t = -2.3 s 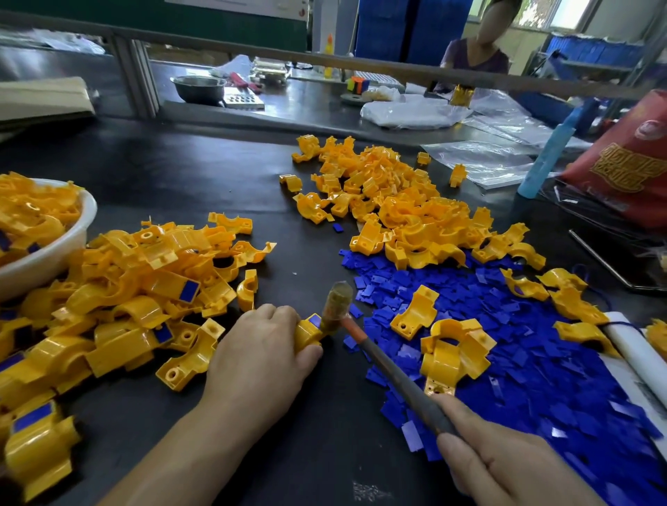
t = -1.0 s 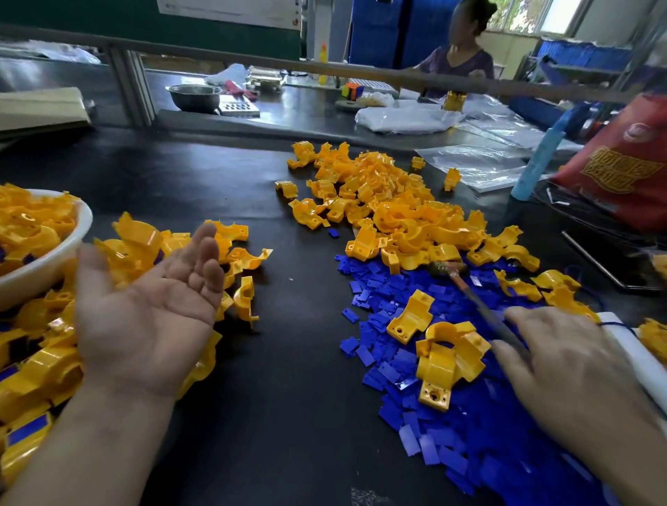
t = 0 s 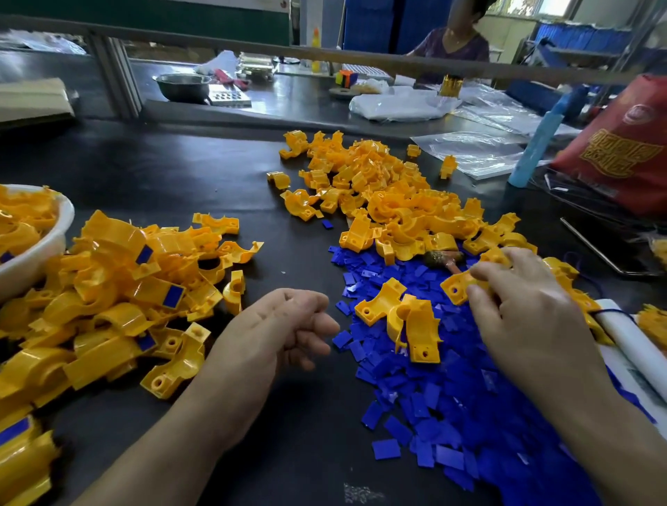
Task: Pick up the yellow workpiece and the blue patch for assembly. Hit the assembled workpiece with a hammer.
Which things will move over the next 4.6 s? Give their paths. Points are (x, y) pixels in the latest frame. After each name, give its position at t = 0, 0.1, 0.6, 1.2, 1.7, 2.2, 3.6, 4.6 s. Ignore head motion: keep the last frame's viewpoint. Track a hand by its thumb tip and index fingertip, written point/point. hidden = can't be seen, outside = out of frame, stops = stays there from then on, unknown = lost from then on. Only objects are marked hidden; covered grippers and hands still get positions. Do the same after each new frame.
hammer: (446, 258) (446, 258) (446, 258) (446, 258) (446, 258) (446, 258) (446, 258) (504, 302)
yellow plastic clamp: (469, 282) (451, 283) (366, 340) (320, 334) (322, 344) (341, 349) (348, 374) (285, 334)
blue plastic patch: hidden hidden hidden hidden hidden (364, 326) (352, 337) (292, 323)
left hand: (317, 292)/(328, 299) (342, 317)/(338, 293) (371, 366)/(373, 320) (321, 325)/(321, 300) (326, 327)/(324, 312) (347, 344)/(343, 314) (348, 343)/(358, 329) (305, 338)/(274, 304)
right hand: (471, 292)/(468, 276) (451, 289)/(441, 273) (384, 328)/(359, 328) (381, 364)/(383, 344) (377, 316)/(380, 323) (371, 327)/(369, 333) (357, 335)/(343, 331) (526, 320)/(513, 312)

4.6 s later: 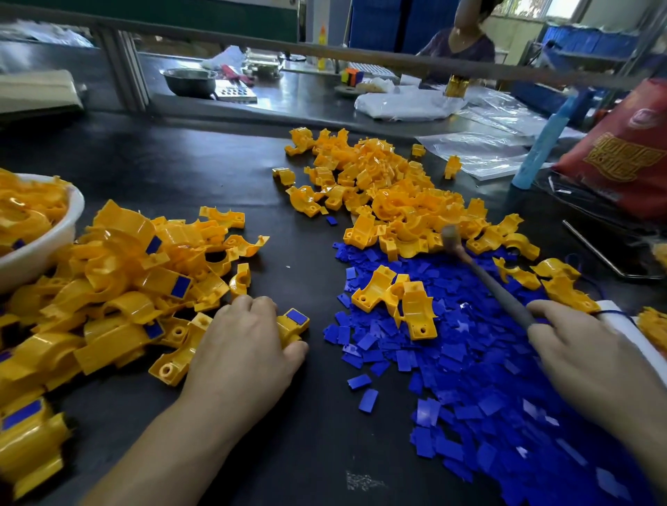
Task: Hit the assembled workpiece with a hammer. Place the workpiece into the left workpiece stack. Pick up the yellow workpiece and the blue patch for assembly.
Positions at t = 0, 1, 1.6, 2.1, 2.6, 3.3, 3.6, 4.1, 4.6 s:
hammer: (505, 299) (388, 341) (366, 355) (506, 308) (513, 324) stops
yellow plastic clamp: (290, 327) (293, 328) (294, 327) (227, 291) (148, 249) stops
yellow plastic clamp: (419, 310) (419, 310) (419, 310) (419, 310) (415, 309) (356, 324) (284, 290) (297, 298) (303, 302)
blue plastic patch: (297, 316) (302, 318) (302, 318) (232, 283) (150, 243) stops
right hand: (528, 318)/(514, 310) (419, 413)/(407, 367) (407, 397)/(394, 357) (530, 353)/(525, 311) (393, 325)/(396, 294) (372, 333)/(363, 310) (323, 393)/(321, 346) (448, 496)/(449, 360) (411, 384)/(442, 341)

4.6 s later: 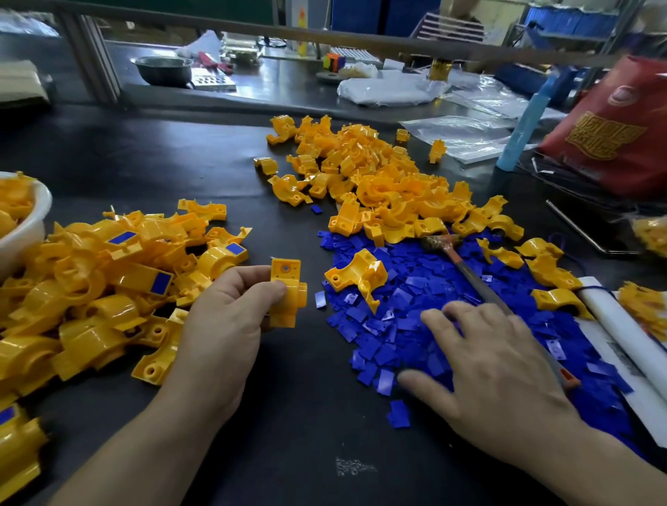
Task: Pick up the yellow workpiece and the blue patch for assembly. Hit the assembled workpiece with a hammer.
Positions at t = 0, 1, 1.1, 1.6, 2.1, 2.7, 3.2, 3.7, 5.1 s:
hammer: (488, 294) (488, 294) (488, 294) (488, 294) (488, 294) (488, 294) (488, 294) (481, 288) (332, 343)
yellow plastic clamp: (286, 292) (320, 312) (324, 310) (326, 326) (330, 334) (329, 343) (284, 328) (279, 321) (279, 317)
blue plastic patch: hidden hidden (346, 286) (326, 304) (333, 306) (333, 310) (295, 316) (288, 315) (288, 310)
left hand: (277, 277)/(281, 270) (322, 312)/(316, 291) (324, 312)/(315, 289) (327, 321)/(331, 296) (325, 308)/(338, 303) (323, 305)/(335, 306) (283, 295)/(288, 306) (291, 321)/(271, 289) (294, 310)/(270, 285)
right hand: (398, 368)/(429, 325) (372, 274)/(362, 289) (354, 280)/(342, 290) (333, 305)/(330, 303) (337, 308)/(330, 297) (337, 308)/(330, 308) (451, 267)/(453, 240) (496, 313)/(496, 290) (370, 369)/(354, 311)

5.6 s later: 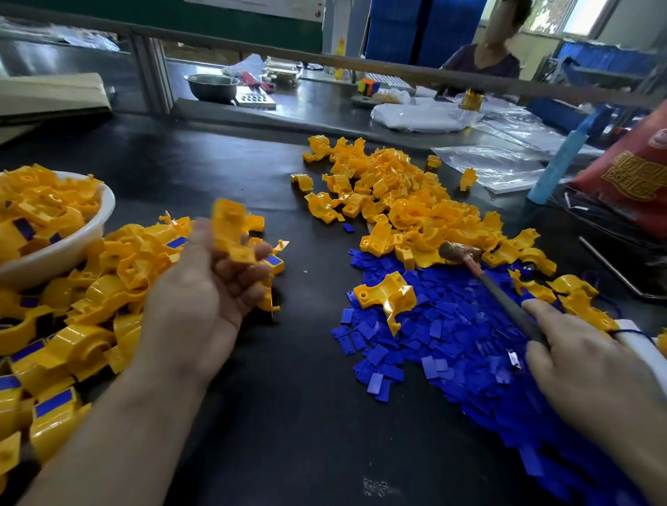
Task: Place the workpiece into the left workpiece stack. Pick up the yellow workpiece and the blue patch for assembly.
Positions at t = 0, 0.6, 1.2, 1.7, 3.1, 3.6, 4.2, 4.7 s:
hammer: (511, 308) (523, 335) stops
yellow plastic clamp: (231, 232) (141, 274) stops
yellow plastic clamp: (397, 298) (396, 294) (362, 319) (274, 283) (348, 337) (345, 338) (351, 340) (356, 346)
blue plastic patch: hidden hidden hidden hidden hidden (379, 310) (374, 330) (366, 327)
left hand: (197, 216)/(255, 238) (258, 245)/(297, 255) (352, 303)/(368, 292) (271, 261)/(265, 256) (350, 329)/(345, 305) (349, 322)/(341, 308) (353, 333)/(346, 311) (360, 334)/(357, 314)
right hand: (528, 338)/(519, 300) (374, 310)/(398, 292) (385, 328)/(370, 304) (311, 368)/(308, 314) (438, 293)/(429, 297) (388, 312)/(377, 313) (375, 332)/(364, 325) (371, 329)/(368, 325)

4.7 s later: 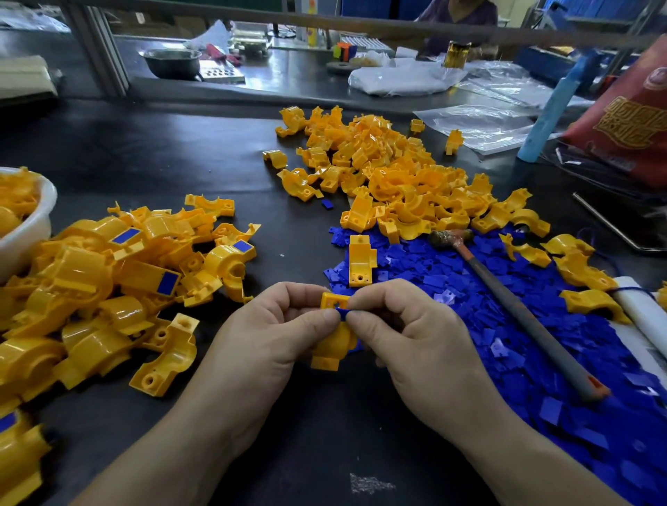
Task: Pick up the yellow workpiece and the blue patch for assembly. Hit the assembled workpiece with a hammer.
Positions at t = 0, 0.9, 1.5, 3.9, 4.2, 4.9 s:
hammer: (516, 309) (516, 309) (516, 309) hidden hidden (362, 368)
yellow plastic clamp: (333, 334) (338, 352) (299, 333) hidden hidden (284, 318)
blue plastic patch: (342, 313) (344, 313) (311, 316) hidden hidden (287, 307)
left hand: (336, 321)/(334, 298) (339, 322)/(346, 309) (302, 300)/(304, 305) unknown
right hand: (348, 314)/(344, 311) (348, 316)/(342, 307) (424, 290)/(422, 249) unknown

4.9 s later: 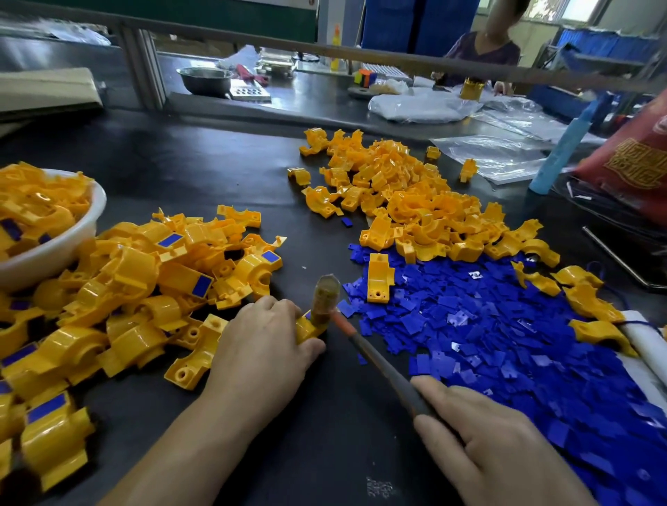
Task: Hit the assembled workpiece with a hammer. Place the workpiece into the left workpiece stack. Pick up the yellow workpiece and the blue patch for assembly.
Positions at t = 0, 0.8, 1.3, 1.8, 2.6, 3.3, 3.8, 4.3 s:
hammer: (391, 373) (391, 378) (526, 321) (534, 330) stops
yellow plastic clamp: (307, 327) (308, 326) (288, 251) (116, 299) stops
yellow plastic clamp: (379, 279) (379, 279) (379, 279) (379, 279) (361, 328) (331, 325) (345, 332) (363, 342)
blue plastic patch: (311, 316) (313, 317) (231, 303) (114, 282) stops
blue plastic patch: hidden hidden hidden hidden hidden hidden (402, 311) (366, 315)
left hand: (326, 327)/(303, 295) (325, 326)/(301, 294) (290, 257)/(280, 252) (204, 220)/(254, 222) (374, 333)/(383, 296) (335, 306)/(333, 282) (358, 328)/(342, 302) (366, 326)/(366, 303)
right hand: (410, 400)/(402, 341) (414, 410)/(406, 348) (542, 363)/(534, 317) (428, 305)/(423, 262) (377, 324)/(376, 335) (421, 300)/(417, 313) (400, 312)/(389, 299) (369, 320)/(356, 309)

